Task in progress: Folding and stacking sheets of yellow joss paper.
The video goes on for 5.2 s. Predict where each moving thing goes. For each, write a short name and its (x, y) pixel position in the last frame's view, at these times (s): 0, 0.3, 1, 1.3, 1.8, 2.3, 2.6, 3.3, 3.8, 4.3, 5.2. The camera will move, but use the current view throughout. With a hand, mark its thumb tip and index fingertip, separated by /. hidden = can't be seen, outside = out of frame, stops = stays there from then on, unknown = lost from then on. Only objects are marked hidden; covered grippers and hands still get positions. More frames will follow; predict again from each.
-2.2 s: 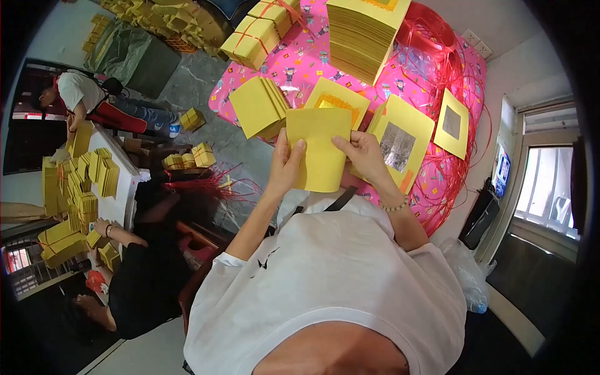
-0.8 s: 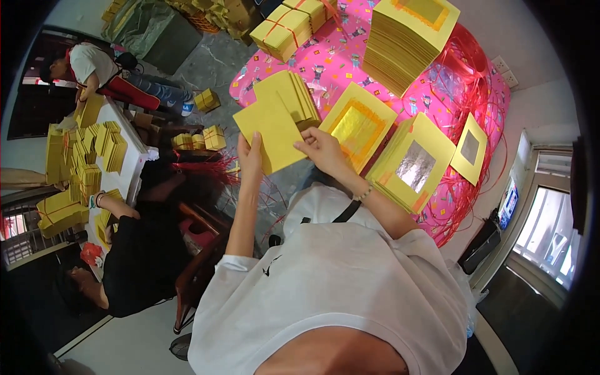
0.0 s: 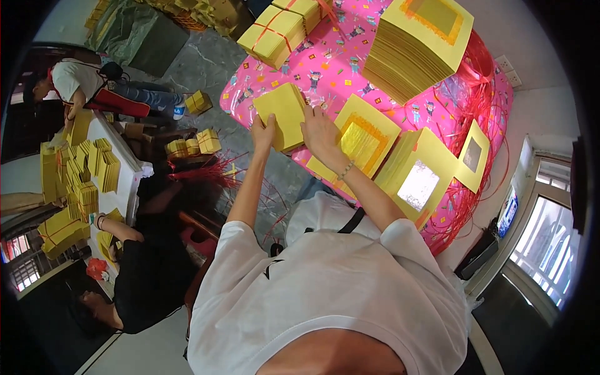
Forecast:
gold-foil yellow joss paper sheets: (361, 142) (361, 142) (361, 142) (361, 142) (361, 142) (359, 154) (362, 153) (363, 153) (366, 154) (370, 157) (368, 174)
left hand: (272, 115)/(268, 113) (274, 113)/(260, 106) (284, 113)/(279, 100) (276, 116)/(269, 101) (268, 117)/(258, 103) (317, 171)/(319, 154) (318, 171)/(323, 157) (318, 171)/(323, 159) (324, 174)/(328, 159) (337, 159)/(341, 146) (350, 161)/(348, 136)
right hand: (303, 124)/(309, 114) (307, 123)/(304, 102) (327, 134)/(327, 117) (343, 174)/(344, 160) (339, 189)/(344, 174) (345, 181)/(349, 179) (347, 176)/(351, 176) (345, 176)/(350, 177) (347, 174)/(351, 176) (369, 161)/(400, 142) (362, 163)/(364, 148)

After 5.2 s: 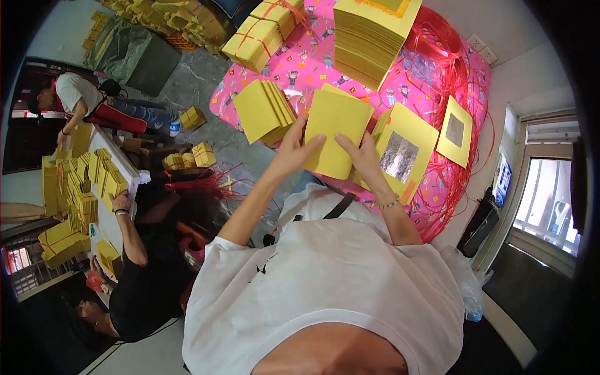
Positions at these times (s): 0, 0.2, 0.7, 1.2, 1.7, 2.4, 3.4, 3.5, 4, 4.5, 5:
gold-foil yellow joss paper sheets: (336, 134) (333, 132) (335, 131) (341, 131) (336, 138) (316, 153) (253, 140) (246, 128) (256, 110) (262, 109) (270, 103)
left hand: (324, 135)/(321, 115) (320, 122)/(324, 113) (324, 122)/(327, 113) (331, 133)/(329, 114) (324, 133)/(322, 112) (306, 146)/(305, 126) (244, 143)/(242, 132) (239, 129)/(237, 120) (254, 115)/(250, 110) (260, 116)/(255, 113) (272, 115)/(266, 99)
right hand: (337, 136)/(338, 125) (338, 129)/(335, 123) (341, 129)/(340, 117) (343, 137)/(344, 121) (347, 124)/(343, 119) (333, 142)/(328, 141) (278, 151)/(284, 149) (271, 132)/(278, 129) (278, 118)/(285, 105) (276, 119)/(283, 93) (278, 125)/(288, 96)

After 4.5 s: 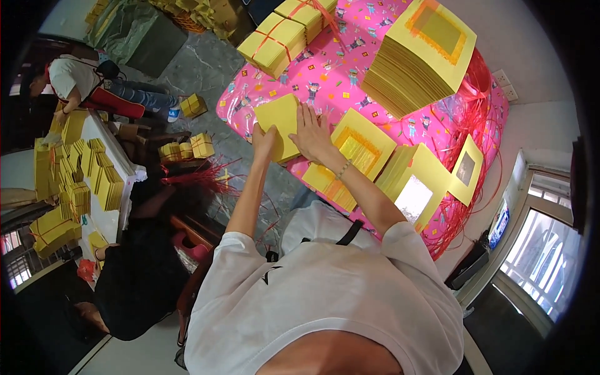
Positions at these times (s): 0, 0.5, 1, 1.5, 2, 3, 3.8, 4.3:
left hand: (274, 126)/(267, 121) (286, 127)/(282, 110) (289, 126)/(283, 110) (279, 120)/(272, 105) (270, 118)/(260, 104) (376, 219)/(393, 205) (375, 217)/(389, 202) (379, 219)/(389, 202)
right hand: (291, 134)/(302, 106) (292, 139)/(306, 109) (292, 140)/(307, 110) (326, 125)/(330, 107) (403, 193)/(403, 185) (397, 235)/(422, 223) (404, 237)/(414, 224) (411, 236)/(413, 230)

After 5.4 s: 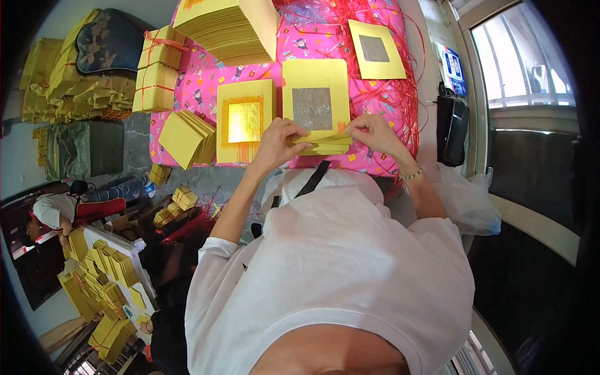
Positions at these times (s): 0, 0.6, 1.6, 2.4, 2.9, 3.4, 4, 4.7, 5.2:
silver-foil yellow joss paper sheets: (315, 106) (315, 107) (314, 107) (314, 108) (313, 108) (314, 106) (312, 78) (297, 90) (303, 97)
left hand: (309, 147)/(304, 134) (309, 148)/(305, 135) (309, 148)/(305, 135) (311, 151)/(307, 133) (311, 149)/(306, 133) (311, 147)/(306, 133) (287, 118)/(289, 107) (268, 118)/(259, 108) (271, 116)/(262, 106)
right hand: (350, 132)/(348, 131) (350, 133)/(348, 131) (350, 134)/(350, 130) (351, 145)/(345, 129) (356, 135)/(356, 118) (344, 137)/(343, 123) (346, 95)/(358, 72) (345, 83)/(347, 69) (347, 85)/(346, 75)

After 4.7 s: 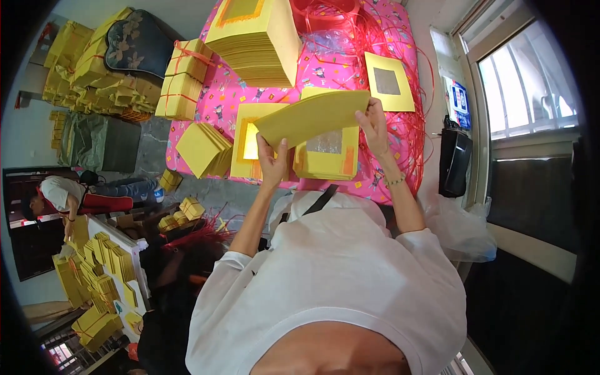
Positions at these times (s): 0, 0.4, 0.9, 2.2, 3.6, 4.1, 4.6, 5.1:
silver-foil yellow joss paper sheets: (312, 116) (317, 123) (330, 138) (334, 129) (342, 134) (335, 135) (332, 131) (327, 138)
left hand: (283, 140)/(276, 130) (286, 138)/(279, 128) (313, 142)/(313, 121) (326, 126)/(324, 112) (335, 135)/(325, 109) (329, 131)/(324, 112) (324, 122)/(323, 109) (322, 130)/(323, 120)
right hand: (357, 114)/(360, 101) (358, 115)/(358, 106) (353, 106)/(340, 101) (342, 129)/(346, 111) (347, 141)/(351, 115) (351, 123)/(345, 113) (352, 99)/(349, 106) (348, 121)/(344, 126)

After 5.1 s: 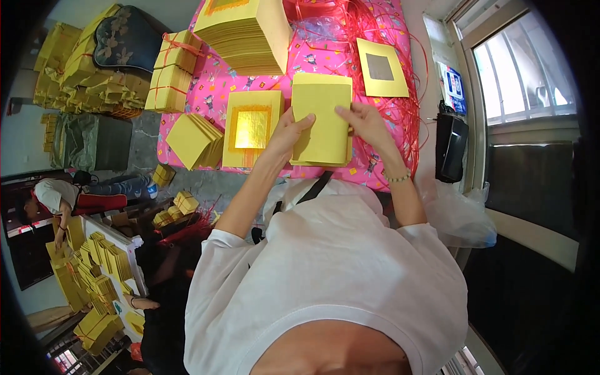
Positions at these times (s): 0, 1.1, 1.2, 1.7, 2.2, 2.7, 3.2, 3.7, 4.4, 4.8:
silver-foil yellow joss paper sheets: (321, 123) (312, 116) (312, 119) (324, 137) (350, 125) (375, 138) stops
silver-foil yellow joss paper sheets: (322, 80) (322, 80) (322, 80) (322, 80) (322, 80) (322, 80) (322, 80) (322, 80) (321, 117) (321, 115)
left hand: (315, 115)/(316, 105) (304, 111)/(299, 99) (307, 114)/(302, 100) (319, 129)/(319, 113) (324, 118)/(322, 105) (318, 159)/(319, 141) (315, 162)/(317, 144) (319, 162)/(317, 144) (329, 163)/(317, 144) (322, 152)/(319, 140)
right hand: (342, 105)/(338, 110) (334, 144)/(330, 145) (336, 142)/(334, 145) (353, 126)/(350, 130) (381, 131)/(377, 126) (393, 146)/(396, 145) (365, 152)/(365, 146) (357, 157)/(352, 151) (357, 156)/(350, 143) (353, 154)/(348, 139)

